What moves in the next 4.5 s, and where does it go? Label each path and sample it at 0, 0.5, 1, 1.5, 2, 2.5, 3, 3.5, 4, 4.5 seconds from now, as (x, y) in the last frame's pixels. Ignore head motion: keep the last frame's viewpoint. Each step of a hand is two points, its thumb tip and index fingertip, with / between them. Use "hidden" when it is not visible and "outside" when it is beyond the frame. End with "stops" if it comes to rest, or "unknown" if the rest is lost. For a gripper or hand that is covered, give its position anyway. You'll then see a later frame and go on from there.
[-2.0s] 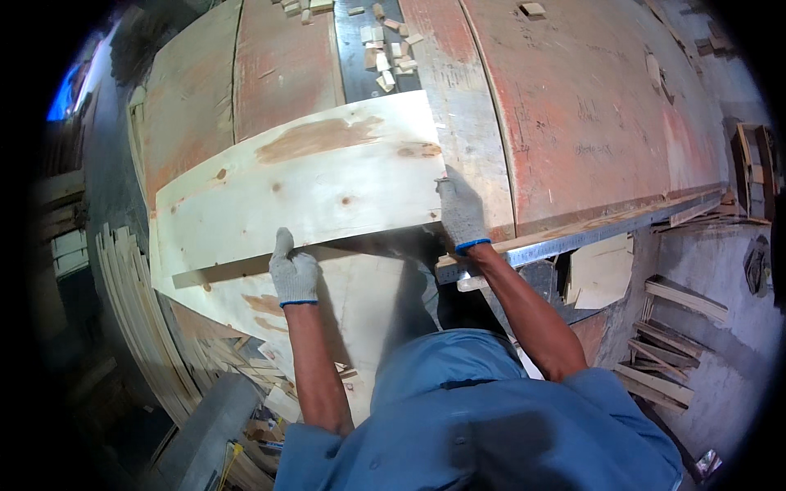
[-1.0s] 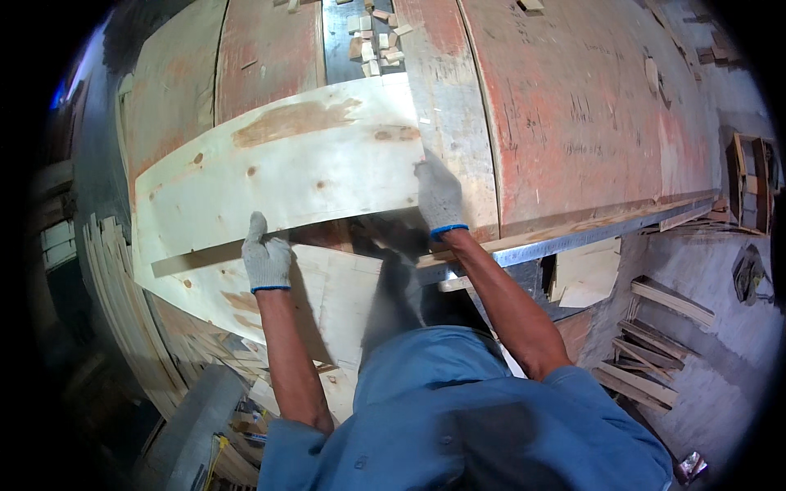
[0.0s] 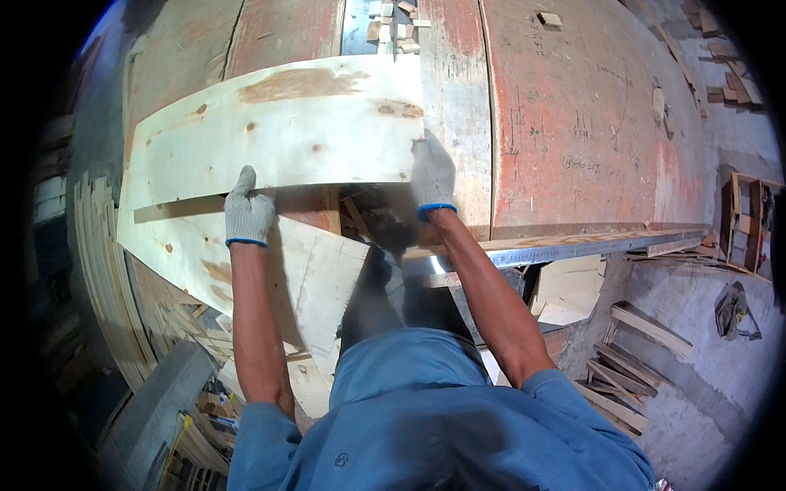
pale plywood panel with a long brown patch along one side: (282, 129) (277, 130) (356, 232) (377, 219) (423, 250) (462, 259) (469, 243) (476, 270) (472, 306) (470, 275)
thin narrow plywood strip: hidden hidden hidden hidden hidden hidden (358, 292) (358, 292) (358, 292) (371, 242)
left hand: (258, 176)/(259, 173) (249, 179)/(246, 173) (370, 293)/(386, 280) (221, 278)/(210, 267) (286, 353)/(283, 333) (327, 336)/(319, 321) (386, 339)/(384, 338) (414, 353)/(410, 352) (420, 371)/(420, 359) (362, 265)/(350, 240)
right hand: (422, 141)/(417, 139) (411, 144)/(412, 148) (531, 211)/(520, 210) (384, 320)/(376, 320) (413, 336)/(410, 320) (465, 328)/(449, 327) (492, 323)/(486, 319) (496, 338)/(493, 327) (519, 359)/(516, 344) (517, 340)/(513, 327)

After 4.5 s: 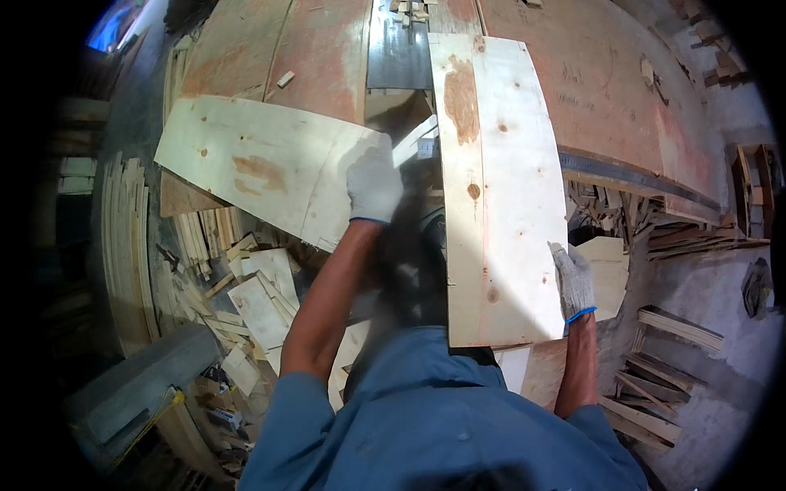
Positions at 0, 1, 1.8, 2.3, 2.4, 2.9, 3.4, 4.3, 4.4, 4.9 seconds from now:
pale plywood panel with a long brown patch along one side: (501, 182) (506, 182) (497, 184) (495, 177) (494, 174) (493, 172) (490, 166) (481, 160) (481, 158) (481, 152)
thin narrow plywood strip: (407, 145) (310, 270) hidden hidden hidden hidden hidden hidden hidden hidden
left hand: (396, 169)/(386, 144) (297, 263)/(298, 273) (458, 265)/(465, 264) (457, 254)/(461, 252) (454, 251)/(458, 249) (457, 251)/(460, 248) (450, 241)/(455, 242) (438, 236)/(440, 231) (437, 234)/(440, 229) (437, 221)/(443, 220)
right hand: (557, 248)/(550, 243) (560, 250)/(553, 242) (549, 253)/(543, 249) (548, 243)/(542, 235) (547, 243)/(541, 234) (548, 240)/(541, 234) (544, 235)/(537, 233) (536, 229)/(529, 225) (536, 226)/(529, 222) (534, 217)/(528, 213)

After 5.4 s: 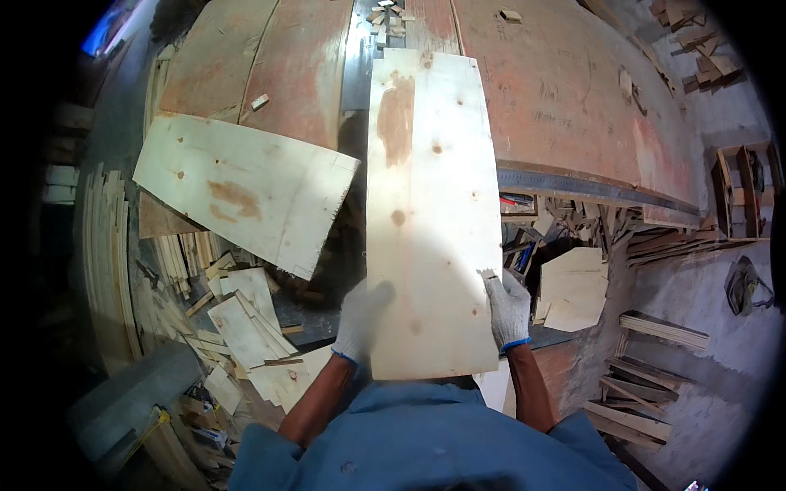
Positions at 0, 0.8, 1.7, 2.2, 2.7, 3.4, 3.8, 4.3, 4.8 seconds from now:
pale plywood panel with a long brown patch along one side: (434, 204) (359, 212) (347, 200) (341, 192) (345, 185) (343, 181) (384, 232) (472, 176) (496, 140)
left hand: (386, 286)/(392, 292) (314, 291)/(324, 286) (301, 278)/(309, 275) (289, 267)/(295, 268) (292, 258)/(296, 261) (287, 247)/(297, 243) (363, 312)/(376, 306) (498, 284)/(506, 288) (371, 149)/(374, 157)
right hand: (489, 273)/(483, 269) (423, 279)/(417, 271) (409, 265)/(403, 261) (400, 254)/(397, 254) (404, 243)/(400, 245) (396, 231)/(392, 233) (496, 280)/(480, 273) (575, 313)/(559, 294) (633, 200)/(621, 190)

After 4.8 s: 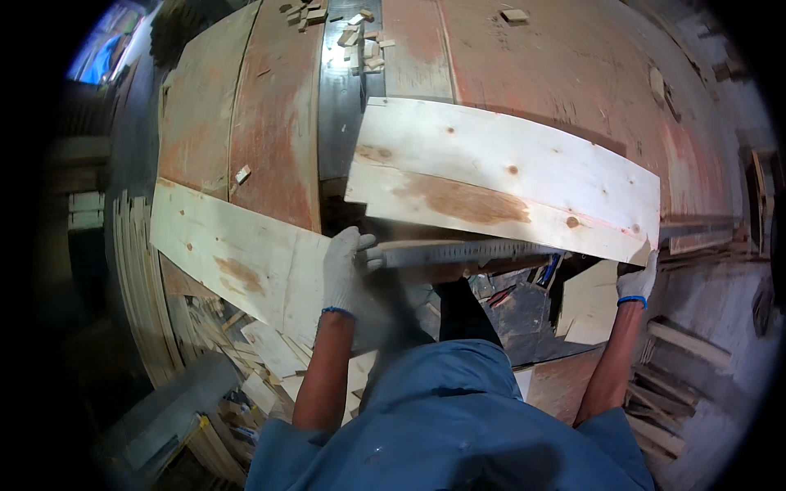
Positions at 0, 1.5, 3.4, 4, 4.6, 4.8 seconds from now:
pale plywood panel with a long brown patch along one side: (506, 174) (492, 150) (494, 151) (495, 163) (468, 213) (446, 230)
left hand: (352, 231)/(360, 232) (352, 184)/(354, 192) (348, 174)/(347, 179) (333, 187)/(337, 193) (503, 334)/(510, 330) (457, 348)/(467, 342)
right hand: (656, 249)/(645, 234) (625, 176)/(617, 175) (630, 177)/(621, 174) (645, 208)/(634, 203) (555, 361)/(535, 360) (525, 407)/(515, 409)

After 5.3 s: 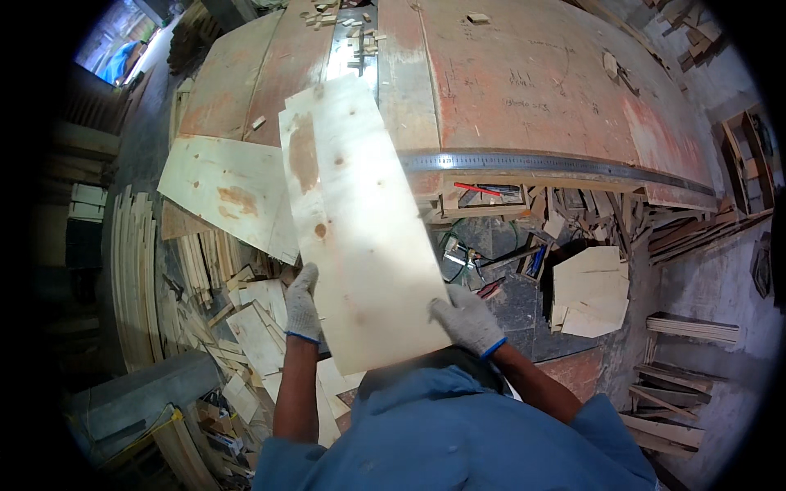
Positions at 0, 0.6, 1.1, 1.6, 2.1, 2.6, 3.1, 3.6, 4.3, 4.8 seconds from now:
pale plywood panel with a long brown patch along one side: (354, 221) (356, 217) (301, 280) (308, 361) stops
pale plywood panel with a forked brown stain and jagged end: (239, 188) (239, 188) (239, 188) (239, 188) (250, 163) (311, 130) (289, 131) (289, 124) (288, 117) (289, 116)
left hand: (311, 265)/(324, 258) (310, 257)/(325, 253) (287, 353)/(298, 346) (298, 384)/(305, 378) (235, 245)/(255, 236) (271, 167)/(283, 162) (254, 167)/(260, 166) (257, 160)/(263, 160) (258, 149)/(264, 148) (259, 146)/(264, 146)
right hand: (438, 300)/(437, 299) (425, 313)/(430, 316) (378, 299)/(379, 301) (315, 237)/(313, 245) (319, 197)/(336, 207) (410, 127)/(413, 133) (380, 140)/(380, 140) (377, 125)/(382, 117) (377, 116)/(380, 113) (377, 116)/(381, 112)

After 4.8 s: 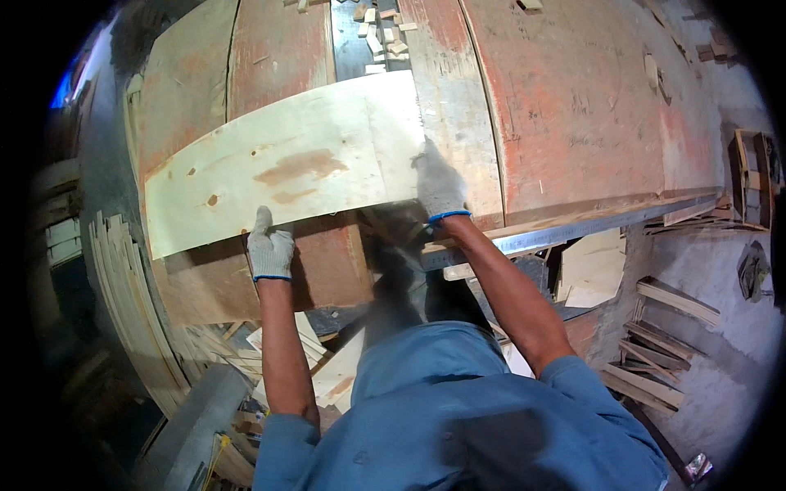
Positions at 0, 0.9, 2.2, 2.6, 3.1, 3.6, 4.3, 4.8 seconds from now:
pale plywood panel with a forked brown stain and jagged end: (290, 156) (288, 148) (471, 223) (475, 195) (479, 250) (506, 313) (484, 310) (487, 305)
left hand: (260, 209)/(264, 200) (260, 200)/(263, 192) (508, 294)/(510, 279) (346, 228)/(331, 215) (377, 237)/(367, 243) (453, 353)/(454, 351) (440, 336)/(448, 331) (443, 332)/(452, 323)
right hand: (422, 161)/(423, 150) (420, 152)/(424, 136) (475, 286)/(459, 288) (437, 305)/(428, 311) (492, 299)/(479, 298) (543, 320)/(546, 301) (535, 320)/(543, 299) (536, 317)/(544, 295)

